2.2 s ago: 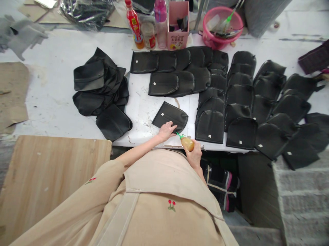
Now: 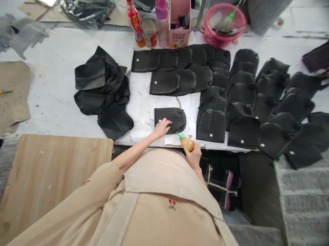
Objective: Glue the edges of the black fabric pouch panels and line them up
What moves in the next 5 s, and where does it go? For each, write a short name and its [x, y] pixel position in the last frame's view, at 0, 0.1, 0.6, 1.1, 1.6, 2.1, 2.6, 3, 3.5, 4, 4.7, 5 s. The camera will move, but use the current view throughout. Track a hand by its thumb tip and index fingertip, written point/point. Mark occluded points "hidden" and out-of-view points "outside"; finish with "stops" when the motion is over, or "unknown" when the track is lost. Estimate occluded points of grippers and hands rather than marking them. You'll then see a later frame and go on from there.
glue squeeze bottle with green nozzle: [187, 143] [186, 144] [179, 144] [174, 144] [168, 143] [177, 142] [189, 140] [188, 139] [188, 141] [185, 141] stops
black fabric pouch panel: [170, 120] [170, 121] [170, 121] [170, 121] [170, 121] [170, 120] [156, 107] [154, 90] [152, 79] [150, 81] [158, 69] [154, 81]
left hand: [168, 128]/[171, 124] [163, 126]/[163, 122] [156, 126]/[155, 123] [157, 126]/[155, 124] [157, 127]/[155, 124] [160, 124]/[156, 124] [147, 105]/[146, 104] [143, 91]/[144, 89] [140, 80]/[141, 77] [138, 83]/[136, 81] [143, 71]/[143, 69] [142, 83]/[139, 83]
right hand: [184, 145]/[190, 140] [184, 145]/[189, 140] [177, 145]/[182, 141] [171, 145]/[177, 141] [165, 145]/[171, 140] [178, 141]/[178, 139] [192, 140]/[192, 137] [190, 138]/[191, 136] [190, 140]/[190, 139] [187, 140]/[189, 140] stops

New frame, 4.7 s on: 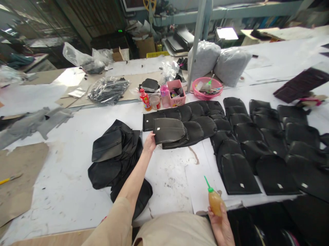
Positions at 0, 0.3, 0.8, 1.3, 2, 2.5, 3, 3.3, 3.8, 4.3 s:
glue squeeze bottle with green nozzle: [215, 202] [216, 203] [214, 201] [214, 202] [211, 195] [213, 196] [207, 194] [206, 193] [207, 192] [206, 188]
black fabric pouch panel: [169, 130] [165, 138] stops
black fabric pouch panel: [107, 147] [107, 147] [107, 147] [107, 147] [107, 147] [107, 147] [107, 147] [107, 147] [92, 152] [134, 179]
pile of black fabric panels: [116, 156] [116, 156] [116, 156] [116, 156] [116, 156] [114, 158] [98, 162] [93, 164] [99, 165] [99, 165]
left hand: [155, 134]/[155, 132] [153, 141]/[151, 141] [152, 143]/[150, 142] [150, 143]/[152, 143] [140, 166]/[140, 165] [142, 157]/[139, 146] [121, 153]/[120, 151] [120, 158]/[119, 156] [89, 157]/[91, 156] [112, 171]/[119, 172]
right hand: [219, 203]/[218, 200] [220, 204]/[219, 201] [218, 202]/[217, 199] [218, 203]/[217, 198] [215, 197]/[212, 193] [216, 197]/[213, 191] [209, 194]/[208, 191] [206, 194]/[206, 190] [208, 193]/[207, 189] [210, 188]/[207, 184]

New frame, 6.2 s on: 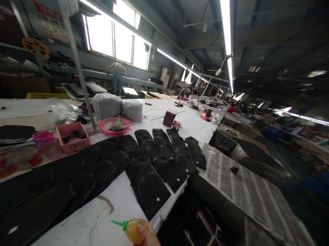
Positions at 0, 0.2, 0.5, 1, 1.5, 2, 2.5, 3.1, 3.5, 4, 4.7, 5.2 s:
glue squeeze bottle with green nozzle: [135, 231] [134, 232] [132, 233] [141, 224] [151, 215] [141, 213] [131, 206] [130, 206] [128, 206] [128, 207] [136, 217] [141, 226]
right hand: [141, 225]/[136, 223] [140, 225]/[135, 224] [139, 224]/[135, 224] [143, 217]/[143, 218] [154, 214]/[152, 213] [141, 215]/[146, 208] [128, 209]/[133, 198] [127, 209]/[129, 200] [127, 209]/[127, 201] [128, 209]/[127, 203] [135, 219]/[134, 211] [140, 229]/[139, 218]

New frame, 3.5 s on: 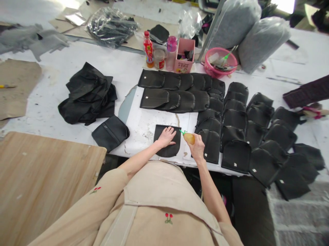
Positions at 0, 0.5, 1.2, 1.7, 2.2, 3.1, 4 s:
glue squeeze bottle with green nozzle: [189, 138] [189, 139] [189, 149] [189, 156] [189, 159] [187, 167] [189, 168]
left hand: [174, 143]/[175, 132] [174, 143]/[176, 132] [174, 143]/[175, 132] [174, 143]/[175, 132] [173, 145]/[176, 138] [171, 154]/[173, 152] [171, 154]/[174, 152]
right hand: [188, 138]/[190, 134] [188, 140]/[190, 135] [189, 149]/[191, 144] [188, 156]/[191, 152] [187, 159]/[190, 156] [185, 168]/[189, 163] [187, 170]/[190, 164]

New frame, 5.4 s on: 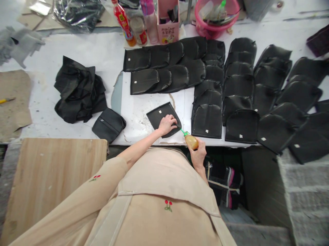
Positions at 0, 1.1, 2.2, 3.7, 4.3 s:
glue squeeze bottle with green nozzle: [191, 141] [186, 143] [179, 146] [192, 145] [187, 146]
left hand: [176, 127]/[176, 125] [172, 127]/[173, 123] [165, 133]/[167, 126] [174, 130]/[171, 122] [173, 130]/[171, 123]
right hand: [189, 143]/[194, 138] [184, 144]/[189, 139] [177, 148]/[181, 142] [189, 148]/[197, 143] [185, 147]/[190, 141]

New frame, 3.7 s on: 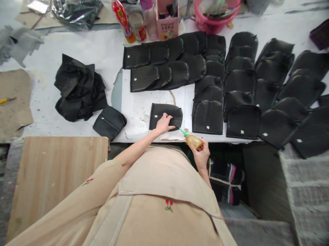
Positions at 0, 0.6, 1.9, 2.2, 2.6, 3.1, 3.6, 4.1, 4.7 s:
glue squeeze bottle with green nozzle: [193, 141] [188, 142] [186, 141] [182, 141] [177, 142] [173, 141] [167, 140] [168, 138] [199, 132]
left hand: [174, 127]/[172, 119] [174, 126]/[172, 119] [175, 125]/[172, 118] [175, 125]/[172, 118] [175, 125]/[172, 118] [172, 122]/[171, 119] [152, 123]/[150, 121] [151, 122]/[150, 123] [148, 118]/[143, 119]
right hand: [190, 144]/[198, 139] [186, 143]/[191, 137] [183, 142]/[189, 137] [180, 143]/[185, 138] [176, 144]/[180, 138] [171, 143]/[174, 136] [166, 142]/[168, 136] [168, 141]/[171, 135] [202, 132]/[201, 129]

